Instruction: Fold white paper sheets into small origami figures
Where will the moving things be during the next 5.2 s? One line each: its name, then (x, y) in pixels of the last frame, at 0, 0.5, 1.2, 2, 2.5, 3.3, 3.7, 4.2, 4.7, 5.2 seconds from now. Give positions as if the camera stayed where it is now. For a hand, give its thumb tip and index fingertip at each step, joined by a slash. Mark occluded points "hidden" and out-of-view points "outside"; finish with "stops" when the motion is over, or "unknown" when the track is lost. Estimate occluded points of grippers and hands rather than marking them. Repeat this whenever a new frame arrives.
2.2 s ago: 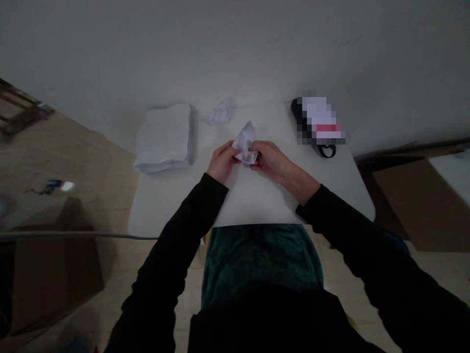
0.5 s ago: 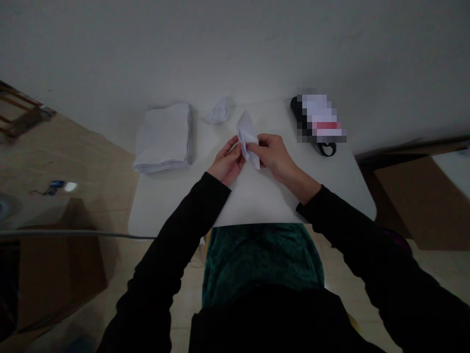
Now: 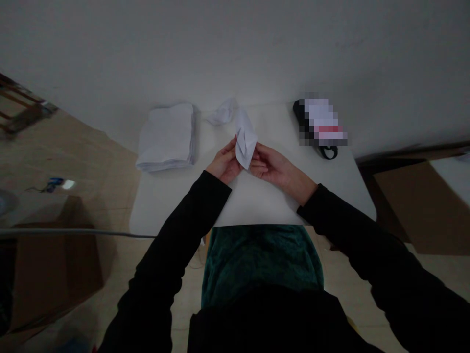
white origami paper boat: (245, 140) (243, 142) (247, 142) (245, 139) (244, 146) (246, 142) (257, 140) (253, 136) (257, 103) (260, 104)
left hand: (242, 146)/(244, 137) (243, 146)/(243, 138) (241, 142)/(235, 141) (239, 135)/(234, 134) (239, 145)/(235, 138) (247, 127)/(245, 141) (230, 107)/(231, 116) (158, 114)/(164, 117) (177, 132)/(170, 129) (195, 139)/(170, 126)
right hand: (247, 141)/(256, 152) (245, 139)/(249, 152) (247, 139)/(249, 144) (251, 135)/(252, 145) (246, 148)/(248, 149) (251, 140)/(254, 142) (266, 135)/(274, 127) (270, 141)/(266, 141) (272, 114)/(266, 101) (260, 137)/(253, 135)

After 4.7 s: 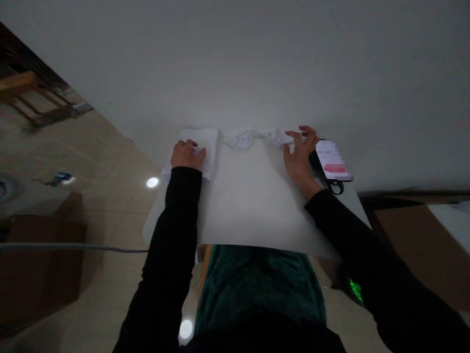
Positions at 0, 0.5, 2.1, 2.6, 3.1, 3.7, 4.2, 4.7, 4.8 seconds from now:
white paper sheet: (196, 150) (196, 150) (198, 149) (201, 141) (208, 124) (260, 175) (260, 184) (258, 181) (260, 177)
left hand: (203, 151)/(197, 147) (217, 158)/(197, 145) (213, 153)/(200, 152) unknown
right hand: (287, 147)/(284, 136) (276, 165)/(270, 162) (274, 167)/(268, 169) (274, 167)/(267, 170) (271, 162)/(280, 133) (277, 181)/(269, 183) (271, 189)/(265, 184) (272, 200)/(265, 196) (273, 195)/(267, 192)

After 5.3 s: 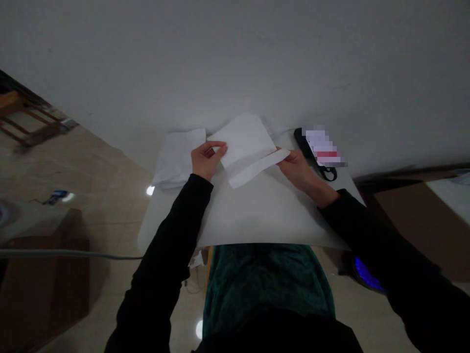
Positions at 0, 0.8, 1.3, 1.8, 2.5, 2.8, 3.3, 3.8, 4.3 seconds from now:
white paper sheet: (246, 149) (257, 177) (265, 186) stops
left hand: (230, 150)/(227, 148) (250, 163)/(250, 164) (261, 178)/(252, 178) (262, 169)/(255, 159) (261, 165)/(258, 159) (261, 166)/(257, 163) (262, 165)/(258, 163) (261, 165)/(258, 162) (261, 165)/(250, 162)
right hand: (268, 161)/(263, 159) (265, 162)/(269, 171) (268, 161)/(282, 174) (266, 168)/(285, 180) (265, 167)/(281, 177) (266, 166)/(283, 177) (264, 167)/(284, 178) (265, 167)/(281, 177) (266, 169)/(261, 169)

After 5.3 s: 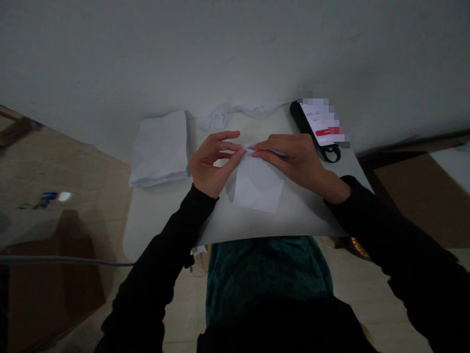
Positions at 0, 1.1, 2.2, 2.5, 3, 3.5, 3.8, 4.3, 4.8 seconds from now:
white paper sheet: (259, 180) (259, 183) (261, 182) (262, 180) (272, 161) (261, 174) (252, 166) (247, 159) (240, 155)
left hand: (247, 154)/(241, 151) (248, 154)/(235, 150) (247, 152)/(234, 154) (258, 165)/(246, 152) (253, 157)/(247, 144) (260, 158)/(252, 161) (248, 150)/(236, 157) (238, 145)/(227, 155) (246, 148)/(231, 139)
right hand: (256, 157)/(251, 157) (255, 158)/(259, 158) (254, 155)/(255, 151) (259, 147)/(261, 150) (274, 125)/(278, 129) (259, 142)/(264, 138) (252, 151)/(261, 149) (255, 143)/(254, 152) (251, 149)/(253, 165)

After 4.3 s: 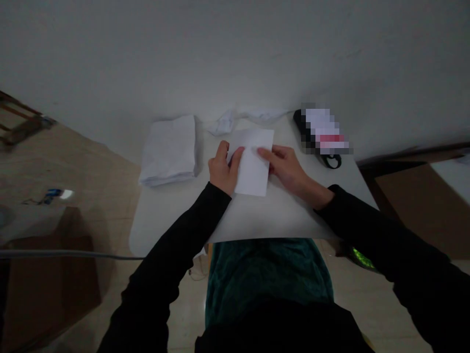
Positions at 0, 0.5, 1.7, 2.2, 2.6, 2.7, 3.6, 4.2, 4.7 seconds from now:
white paper sheet: (252, 162) (246, 157) (238, 138) (242, 140) (247, 149) (247, 150) (257, 166) (266, 165) (267, 167)
left hand: (245, 148)/(233, 157) (252, 151)/(237, 143) (245, 147)/(236, 162) (250, 158)/(246, 158) (251, 157)/(243, 149) (249, 156)/(236, 137) (256, 157)/(250, 159) (259, 156)/(251, 153) (258, 156)/(252, 153)
right hand: (261, 146)/(259, 155) (257, 152)/(257, 167) (260, 151)/(255, 145) (265, 157)/(253, 158) (263, 154)/(265, 164) (261, 157)/(267, 167) (261, 150)/(263, 157) (264, 150)/(267, 157) (263, 150)/(268, 158)

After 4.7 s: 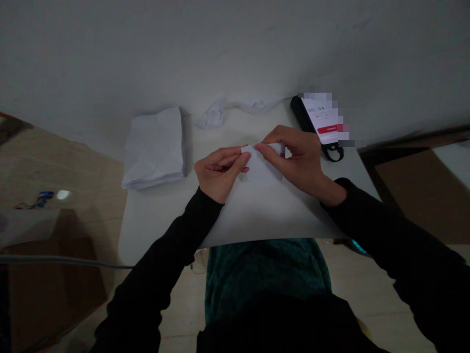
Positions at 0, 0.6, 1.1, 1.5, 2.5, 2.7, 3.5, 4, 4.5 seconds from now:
white paper sheet: (261, 166) (261, 165) (254, 163) (247, 153) (247, 148) (247, 150) (246, 146) (244, 148) (241, 157)
left hand: (251, 154)/(244, 149) (249, 152)/(242, 149) (244, 148)/(237, 146) (230, 141)/(227, 139) (231, 135)/(228, 137) (232, 137)/(229, 139) (228, 134)/(224, 136) (229, 135)/(224, 137) (243, 141)/(240, 148)
right hand: (256, 148)/(262, 155) (255, 147)/(259, 137) (257, 139)/(258, 146) (247, 156)/(248, 159) (245, 149)/(261, 160) (246, 149)/(255, 157) (250, 149)/(253, 162) (247, 158)/(261, 166) (238, 165)/(259, 178)

